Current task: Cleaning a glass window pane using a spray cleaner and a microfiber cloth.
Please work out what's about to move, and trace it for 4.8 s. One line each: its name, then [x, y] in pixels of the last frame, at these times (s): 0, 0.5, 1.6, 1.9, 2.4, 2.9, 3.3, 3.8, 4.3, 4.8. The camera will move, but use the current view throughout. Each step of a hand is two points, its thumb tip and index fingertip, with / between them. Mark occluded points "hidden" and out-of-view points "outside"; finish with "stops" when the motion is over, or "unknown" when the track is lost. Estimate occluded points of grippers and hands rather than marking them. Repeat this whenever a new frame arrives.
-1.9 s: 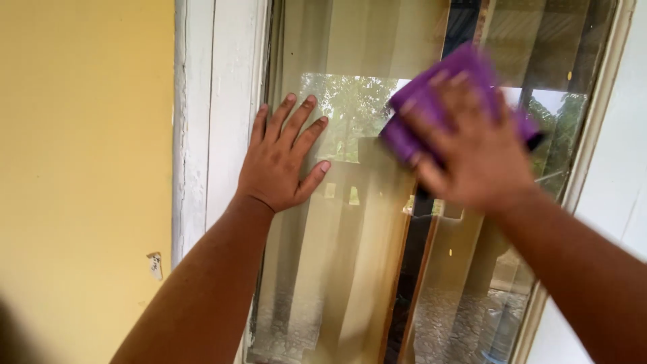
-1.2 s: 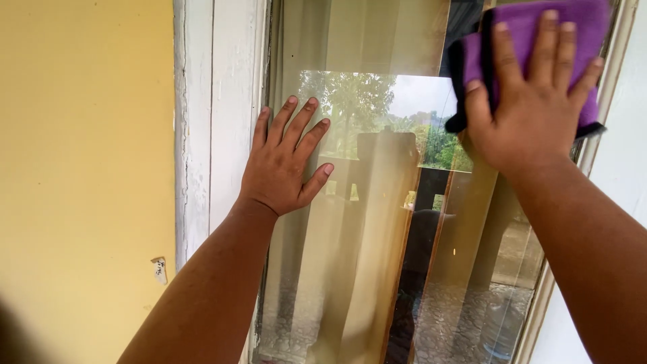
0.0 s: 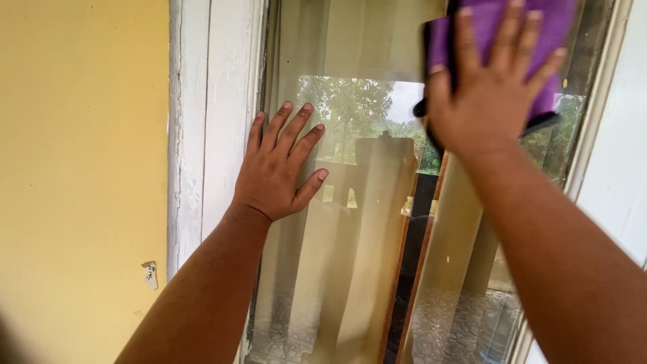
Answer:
purple microfiber cloth: [495, 61] [543, 77] [490, 177] [491, 175] [491, 173] [510, 119] [469, 153] [432, 179] [621, 214] outside
left hand: [323, 170]/[318, 127] [325, 169]/[320, 127] [327, 170]/[319, 128] [327, 169]/[319, 126] [324, 167]/[317, 126] [323, 164]/[315, 123] [322, 168]/[316, 123] [324, 167]/[317, 124] [331, 163]/[319, 128] [581, 133]/[570, 86]
right hand: [437, 66]/[463, 7] [492, 93]/[512, 36] [451, 204]/[457, 156] [453, 203]/[460, 154] [453, 203]/[457, 154] [464, 140]/[483, 79] [432, 201]/[421, 144] [395, 208]/[390, 163] [549, 214]/[609, 170] [582, 91]/outside

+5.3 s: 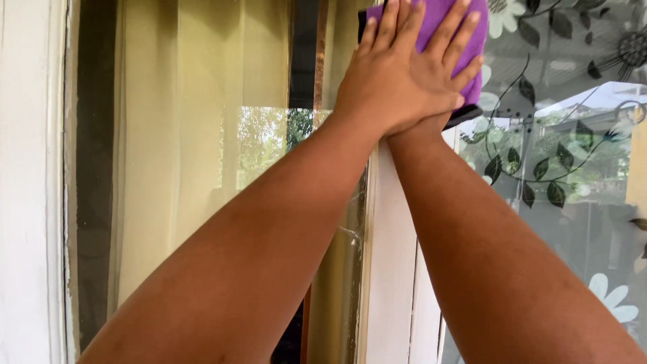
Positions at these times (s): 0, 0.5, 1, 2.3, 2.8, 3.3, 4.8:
purple microfiber cloth: [427, 56] [434, 63] [431, 134] [407, 290] [408, 265] [404, 140] [405, 109]
left hand: [457, 91]/[427, 3] [466, 137]/[441, 21] [459, 213]/[448, 110] outside/[404, 278] [428, 333]/[401, 241] [420, 164]/[378, 97] [396, 135]/[372, 79]
right hand: [380, 52]/outside [371, 61]/[412, 4] [372, 123]/[408, 84] [416, 283]/[446, 261] [362, 195]/[387, 165] [360, 135]/[384, 92] [368, 114]/[385, 60]

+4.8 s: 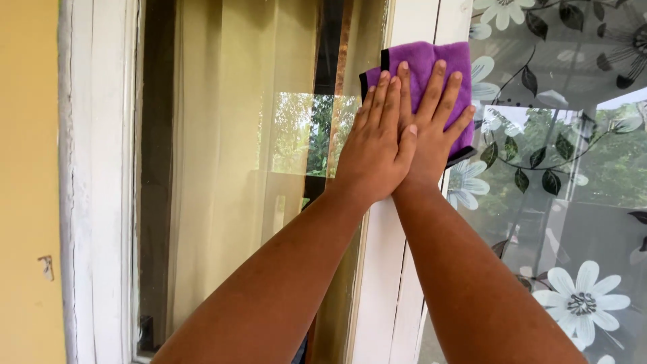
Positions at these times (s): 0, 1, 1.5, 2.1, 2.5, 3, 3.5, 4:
purple microfiber cloth: [420, 104] [402, 271] [405, 241] [422, 113] [433, 61] [429, 81] [420, 148] [412, 233]
left hand: [409, 126]/[391, 78] [389, 303]/[378, 249] [392, 265]/[382, 214] [413, 123]/[395, 76] [463, 81]/[412, 12] [456, 128]/[402, 44] [449, 199]/[396, 116] [431, 293]/[388, 201]
right hand: [389, 107]/[406, 62] [356, 257]/[397, 229] [377, 229]/[404, 200] [384, 111]/[412, 68] [387, 62]/[422, 9] [409, 74]/[463, 42] [398, 118]/[455, 98] [404, 178]/[462, 164]

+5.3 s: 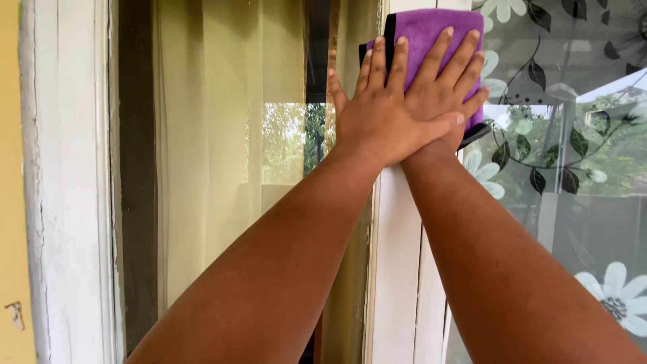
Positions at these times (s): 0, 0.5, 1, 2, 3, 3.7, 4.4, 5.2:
purple microfiber cloth: [427, 79] [422, 51] [421, 120] [410, 275] [416, 53] [417, 45] [421, 180] [418, 294]
left hand: [460, 122]/[398, 41] [460, 97]/[396, 17] [456, 179]/[387, 89] [438, 338]/[384, 245] [459, 86]/[389, 6] [458, 88]/[389, 7] [455, 250]/[386, 157] outside/[384, 268]
right hand: [396, 80]/[450, 32] [386, 61]/[449, 6] [385, 117]/[444, 78] [408, 209]/[457, 189] [389, 74]/[419, 4] [387, 58]/[424, 4] [389, 173]/[432, 140] [445, 326]/[393, 262]

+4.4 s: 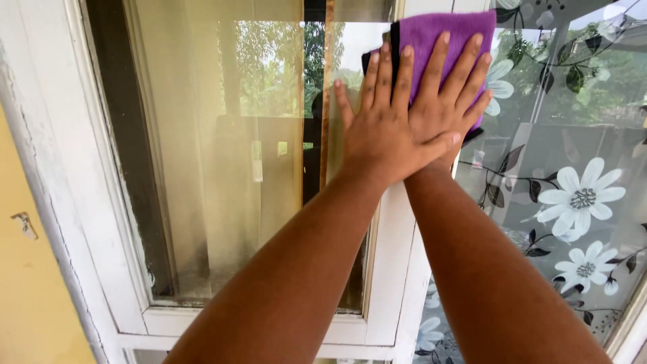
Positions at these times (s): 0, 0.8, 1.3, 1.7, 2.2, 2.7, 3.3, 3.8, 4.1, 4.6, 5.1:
purple microfiber cloth: [433, 77] [417, 185] [430, 25] outside outside [401, 103] [344, 10] [183, 128] [270, 40] [212, 128] [162, 145]
left hand: [457, 140]/[402, 53] [437, 236]/[392, 162] [459, 73]/outside outside [471, 7]/outside [400, 142]/[353, 94] [115, 118]/[86, 80] [99, 130]/[85, 87] [92, 132]/[75, 88] [86, 130]/[68, 85] [85, 132]/[69, 88]
right hand: [400, 73]/[447, 37] [436, 212]/[395, 163] [395, 24]/outside outside outside [366, 129]/[375, 74] [295, 41]/outside [162, 151]/[145, 116] [238, 51]/outside [187, 154]/[178, 113] [139, 173]/[123, 133]

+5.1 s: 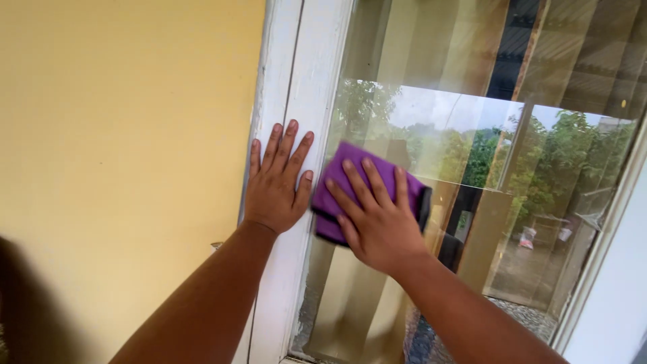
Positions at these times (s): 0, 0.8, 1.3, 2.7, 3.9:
purple microfiber cloth: [370, 197] [540, 201] [453, 241] [563, 217] [496, 227]
right hand: [341, 220]/[336, 180] [502, 209]/[517, 166] [419, 260]/[413, 220] [507, 227]/[518, 183] [464, 239]/[475, 194]

